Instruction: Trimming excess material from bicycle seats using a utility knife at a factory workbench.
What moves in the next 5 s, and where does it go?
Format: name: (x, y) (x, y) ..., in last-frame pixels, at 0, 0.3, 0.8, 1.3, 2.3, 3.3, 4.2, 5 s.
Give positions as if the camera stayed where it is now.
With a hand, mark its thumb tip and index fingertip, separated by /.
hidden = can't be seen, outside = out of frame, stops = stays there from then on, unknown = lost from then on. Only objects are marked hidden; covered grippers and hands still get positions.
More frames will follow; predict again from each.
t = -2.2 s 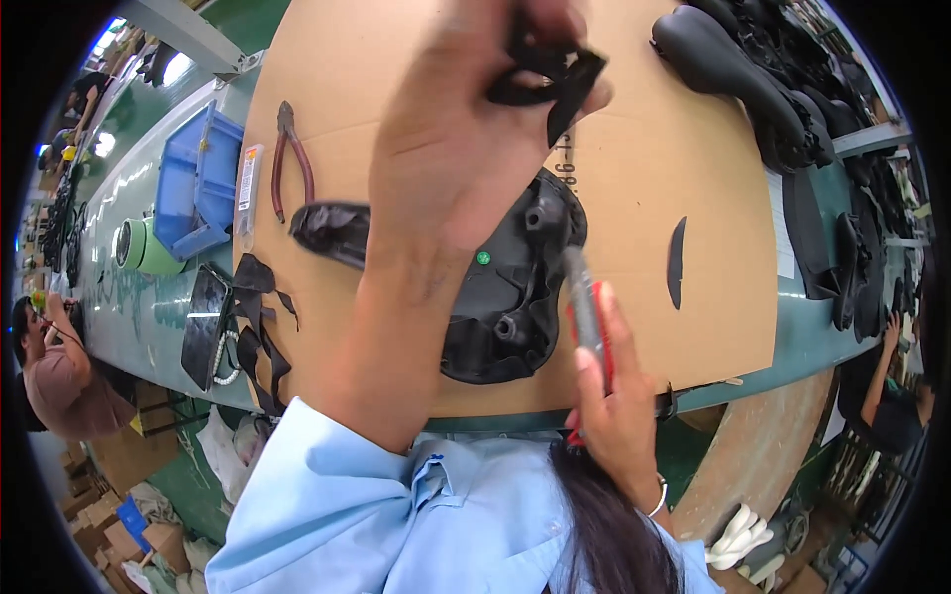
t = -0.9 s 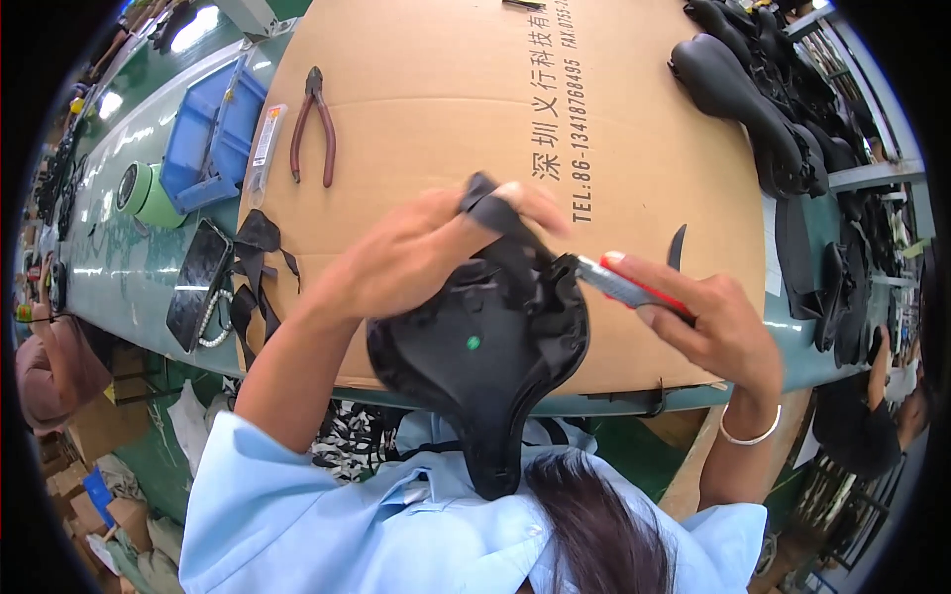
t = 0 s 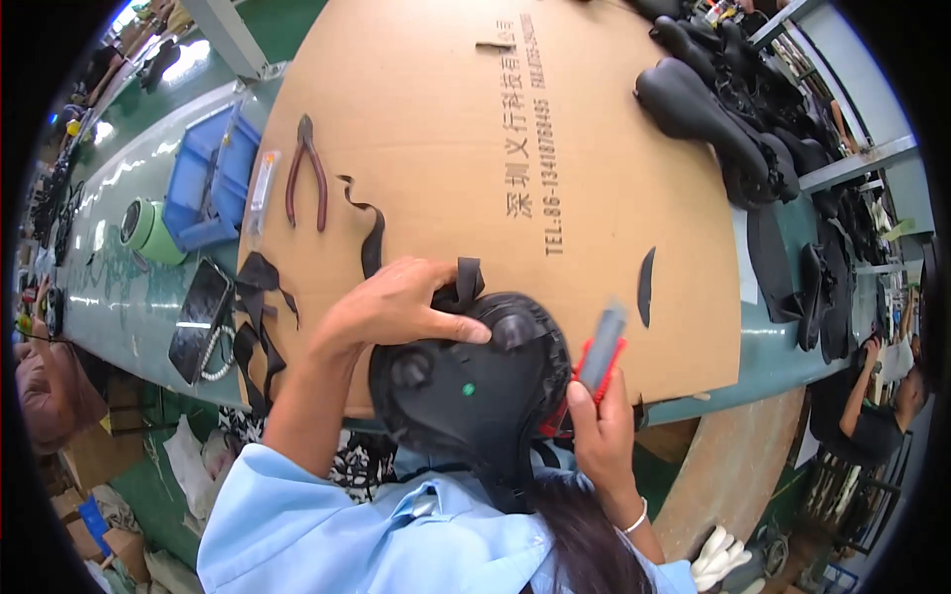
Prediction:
red utility knife: (597, 364) (703, 314) (664, 350) (688, 353) (603, 313) (634, 412) (609, 392) (609, 383)
black bicycle seat with green sticker: (471, 389) (314, 41) outside outside hidden hidden hidden hidden
black bicycle seat: (698, 114) (698, 114) (694, 100) (580, 150) (485, 263) (500, 285) (513, 257) (505, 274)
long black trimmed strip: (464, 279) (326, 149) (482, 387) stops
left hand: (472, 304)/(454, 277) (315, 75)/(320, 92) (629, 86)/(663, 74) (539, 66)/(539, 76) (533, 300)/(518, 304) (507, 352)/(506, 332) (552, 317)/(545, 307) (558, 161)/(547, 151)
right hand: (581, 386)/(589, 356) (695, 319)/(696, 296) (661, 350)/(656, 340) (682, 348)/(686, 334) (608, 335)/(608, 285) (626, 429)/(644, 391) (621, 399)/(628, 346) (594, 405)/(579, 370)

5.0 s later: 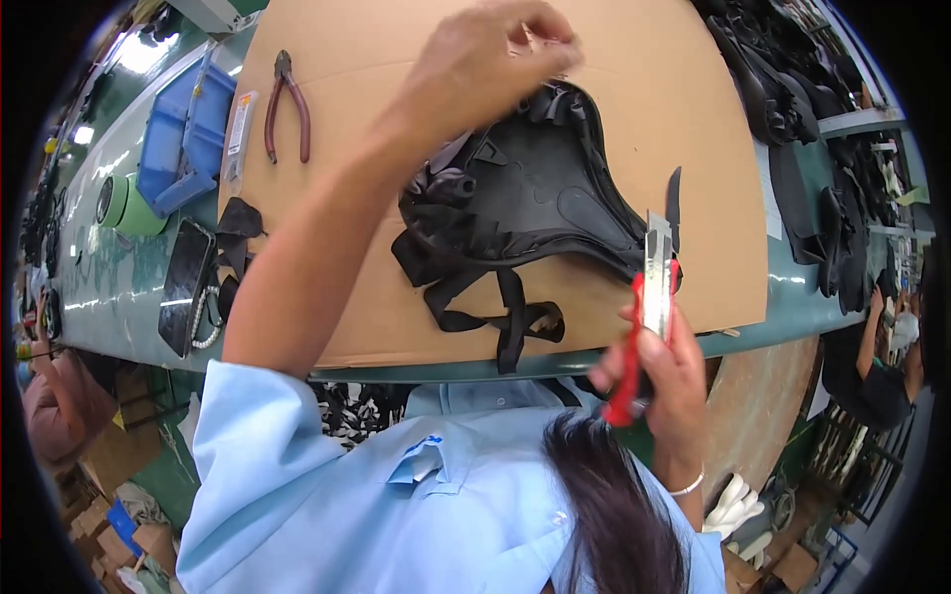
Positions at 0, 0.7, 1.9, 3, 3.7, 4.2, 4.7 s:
red utility knife: (649, 312) (669, 235) (637, 317) (613, 273) (617, 282) (606, 257) (607, 302)
black bicycle seat: (528, 186) (476, 227) (507, 249) (490, 221) (478, 186) (475, 284) (471, 322)
long black trimmed strip: hidden hidden (576, 240) (562, 173) (481, 91) (483, 39) (485, 195)
left hand: (581, 63)/(566, 58) (579, 232)/(536, 238) (537, 206)/(535, 244) (546, 201)/(530, 190) (460, 72)/(467, 95) (434, 2)/(472, 71) (508, 214)/(490, 209)
right hand: (634, 336)/(614, 297) (665, 250)/(657, 222) (640, 356)/(651, 294) (634, 306)/(617, 240) (628, 316)/(635, 253) (639, 300)/(603, 235) (641, 347)/(618, 271)

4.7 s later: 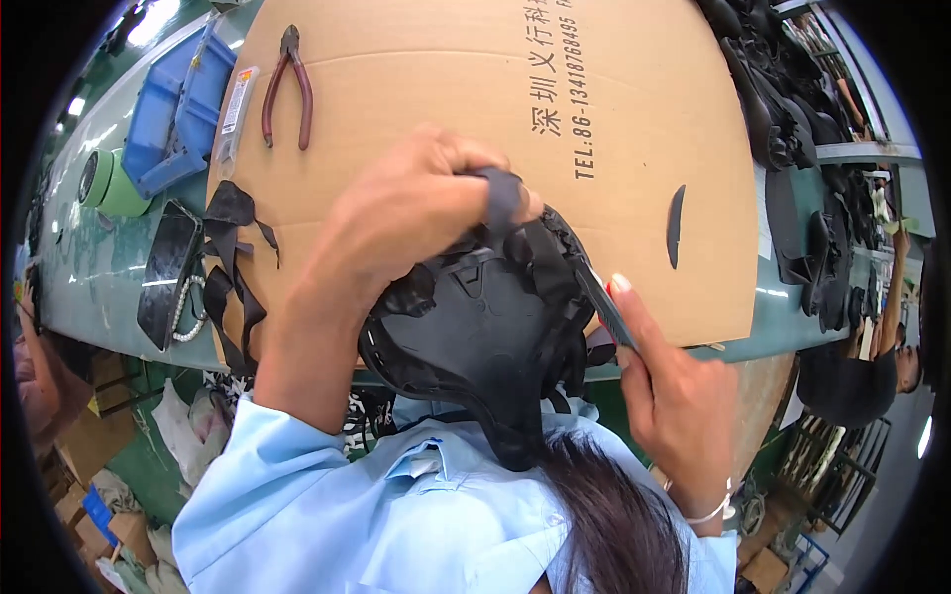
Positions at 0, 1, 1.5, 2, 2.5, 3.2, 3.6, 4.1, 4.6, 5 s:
red utility knife: (611, 315) (699, 235) (656, 286) (601, 304) (650, 300) (670, 277) (779, 157) (780, 132) (708, 101) (827, 280)
black bicycle seat: (478, 330) (497, 230) (500, 231) (503, 230) (506, 232) (523, 252) outside hidden hidden hidden
black bicycle seat with green sticker: (765, 107) (765, 107) (765, 107) (765, 107) (765, 107) (765, 107) (765, 107) (750, 77) (689, 52) (649, 142)
left hand: (526, 223)/(504, 214) (590, 272)/(552, 276) (586, 260)/(561, 259) (564, 270)/(544, 276) (574, 267)/(560, 269) (404, 133)/(398, 131) outside (617, 29)/(600, 43) (650, 70)/(605, 72) (606, 69)/(554, 43)
right hand: (639, 359)/(625, 285) (686, 257)/(692, 219) (653, 316)/(677, 262) (627, 333)/(619, 278) (651, 319)/(673, 262) (639, 304)/(648, 259) (758, 151)/(765, 140) (774, 122)/(766, 122) (699, 108)/(689, 96) (805, 271)/(817, 277)

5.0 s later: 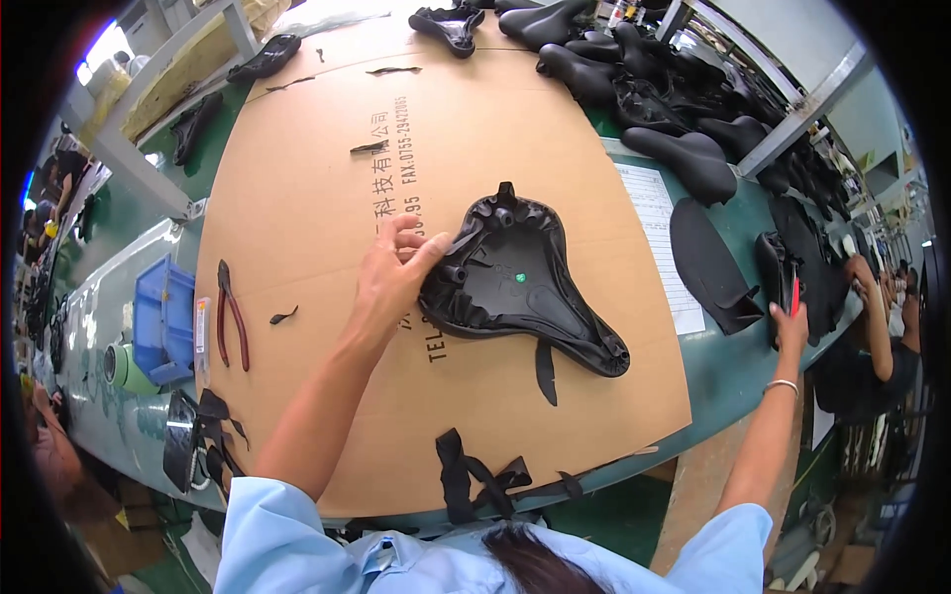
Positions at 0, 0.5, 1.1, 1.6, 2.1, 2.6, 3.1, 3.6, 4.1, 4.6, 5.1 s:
red utility knife: (792, 294) (787, 276) (553, 418) (481, 458) (587, 510) (491, 490) (578, 459) (474, 513) (479, 408) (495, 405) (486, 458)
black bicycle seat with green sticker: (516, 282) (459, 347) (392, 409) (387, 408) (371, 426) (375, 417) (386, 401) (404, 409) (392, 413) (365, 435) (377, 433)
black bicycle seat with green sticker: (774, 278) (766, 228) (573, 268) stops
left hand: (438, 243)/(406, 225) (411, 344)/(395, 296) (461, 420)/(437, 425) (438, 439)/(427, 442) (453, 514)/(448, 504) (418, 456)/(411, 448) (448, 433)/(438, 426) (462, 394)/(455, 389) (333, 339)/(352, 330) (432, 431)/(414, 441) (418, 449)/(406, 462)
right hand: (764, 300)/(781, 297) (760, 279)/(768, 272) (542, 444)/(554, 413) (520, 481)/(489, 444) (573, 532)/(580, 488) (523, 510)/(473, 488) (575, 491)/(580, 435) (477, 522)/(479, 467) (457, 437)/(467, 409) (497, 427)/(496, 393) (534, 471)/(480, 446)

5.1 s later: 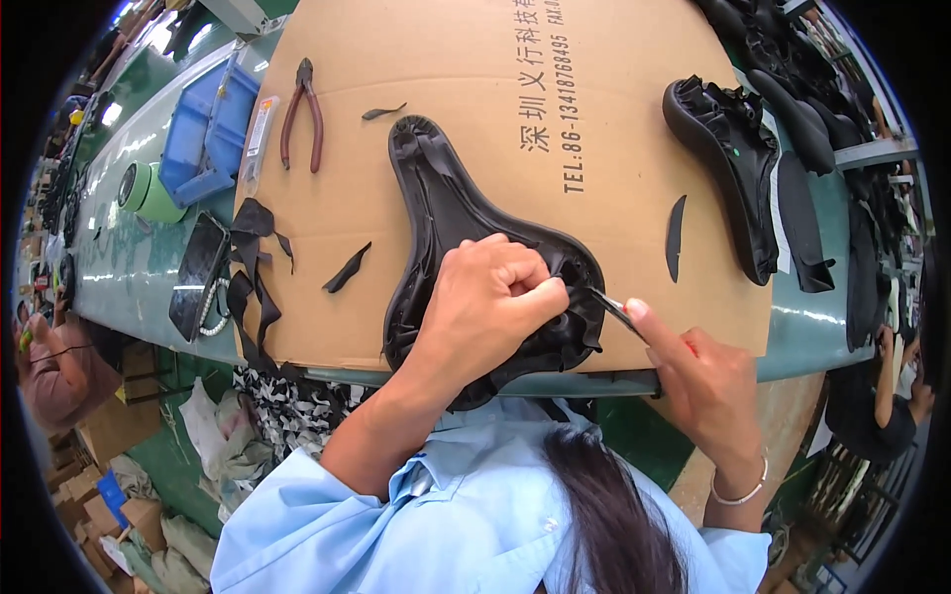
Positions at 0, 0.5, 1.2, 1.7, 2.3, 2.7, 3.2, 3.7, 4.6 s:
red utility knife: (624, 316) (619, 357) (620, 299) (589, 351) (607, 315) (649, 277) (645, 298) (636, 413) (769, 53)
black bicycle seat with green sticker: (478, 267) (500, 280) (471, 273) (543, 265) (492, 223) (503, 234) (545, 363) (556, 365) (556, 365)
long black trimmed strip: hidden (529, 252) (575, 250) (526, 90) (585, 177) (515, 142) (573, 74) (202, 186) (444, 138)
left hand: (551, 286)/(524, 303) (498, 220)/(499, 261) (555, 237)/(525, 246) (428, 31)/(513, 100) (576, 166)/(558, 159) (497, 108)/(503, 141) (552, 22)/(574, 104) (193, 13)/(192, 25) (473, 14)/(472, 23)
right hand: (663, 348)/(635, 295) (628, 398)/(630, 340) (646, 339)/(631, 275) (584, 389)/(615, 325) (612, 340)/(610, 274) (661, 321)/(658, 256) (678, 337)/(651, 278) (638, 443)/(659, 387) (747, 43)/(753, 44)

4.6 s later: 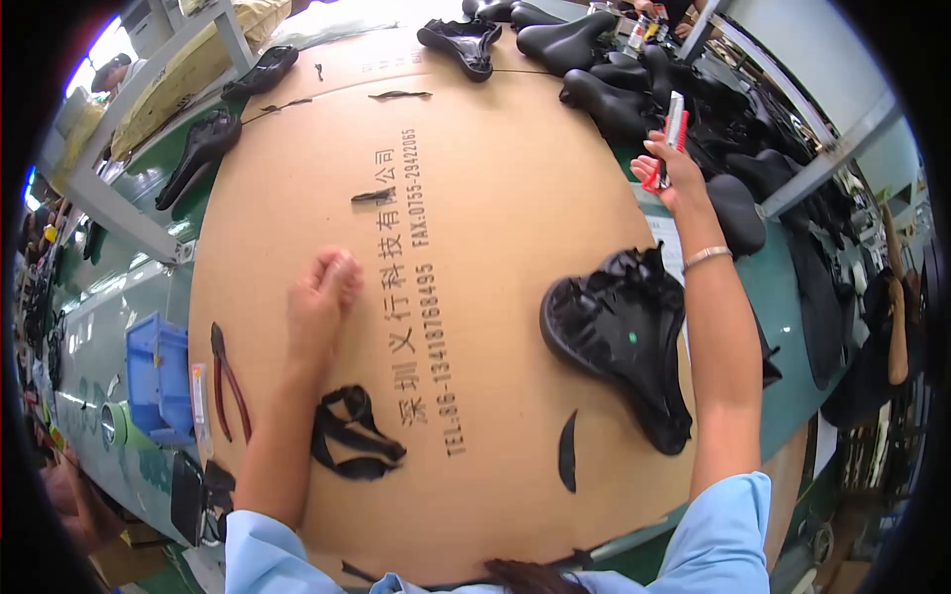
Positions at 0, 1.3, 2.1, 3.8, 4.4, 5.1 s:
red utility knife: (670, 141) (576, 484) (521, 538) (609, 559) outside (519, 479)
black bicycle seat with green sticker: (612, 107) (442, 503) (431, 491) (437, 482) (440, 511) (385, 513)
left hand: (337, 260)/(341, 263) (443, 502)/(412, 497) (476, 522)/(463, 524) (492, 520)/(483, 517) (509, 488)/(510, 467) (466, 525)/(440, 524)
right hand: (644, 142)/(651, 137) (550, 520)/(561, 480) (544, 560)/(532, 531) (593, 584)/(621, 536) outside/(475, 584) (506, 515)/(513, 485)

